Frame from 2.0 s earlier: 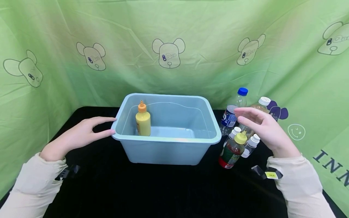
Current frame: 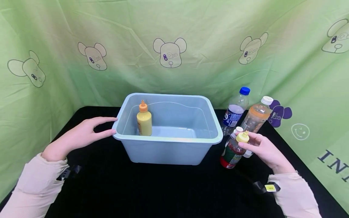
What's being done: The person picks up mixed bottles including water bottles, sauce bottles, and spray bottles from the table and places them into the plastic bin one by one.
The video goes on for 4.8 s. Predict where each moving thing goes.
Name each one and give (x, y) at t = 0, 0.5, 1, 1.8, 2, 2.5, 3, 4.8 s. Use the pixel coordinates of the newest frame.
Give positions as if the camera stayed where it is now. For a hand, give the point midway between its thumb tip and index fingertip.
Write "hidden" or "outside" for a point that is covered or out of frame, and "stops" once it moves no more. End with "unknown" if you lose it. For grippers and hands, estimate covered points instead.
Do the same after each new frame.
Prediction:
red sauce bottle with yellow cap: (233, 153) (233, 153) (236, 151) (237, 145) (238, 144) (241, 142) (244, 139) (250, 130)
right hand: (247, 139) (248, 139) (251, 136) (253, 130) (254, 129) (257, 125) (261, 123) (270, 111)

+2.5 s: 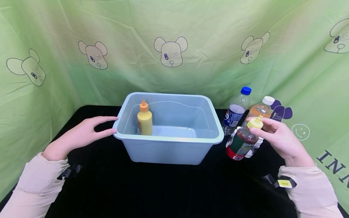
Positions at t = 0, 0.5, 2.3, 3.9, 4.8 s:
red sauce bottle with yellow cap: (243, 142) (246, 139) (252, 130) (251, 120) (246, 114)
right hand: (259, 125) (262, 123) (272, 111) (271, 97) (264, 89)

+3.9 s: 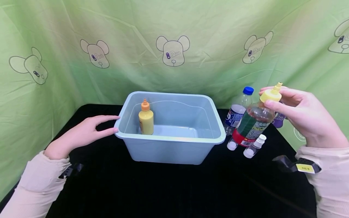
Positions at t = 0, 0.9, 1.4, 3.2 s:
red sauce bottle with yellow cap: (254, 121) (248, 114) (244, 111) (226, 104)
right hand: (274, 97) (268, 89) (262, 88) (241, 81)

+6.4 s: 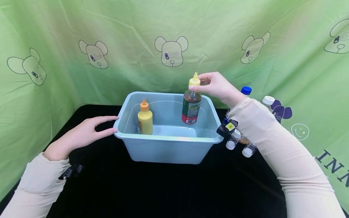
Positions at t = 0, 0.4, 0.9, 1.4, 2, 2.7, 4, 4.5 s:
red sauce bottle with yellow cap: (191, 104) (189, 105) (187, 105) (182, 107) (175, 109) (170, 111) (165, 114) (163, 117)
right hand: (200, 87) (197, 87) (194, 89) (190, 92) (183, 94) (177, 97) (171, 101) (169, 104)

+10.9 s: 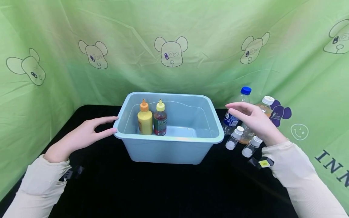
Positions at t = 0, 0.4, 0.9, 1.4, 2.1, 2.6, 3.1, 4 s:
right hand: (237, 109) (244, 111) (254, 116) (261, 120) (265, 127) (267, 131) (266, 135) (264, 138)

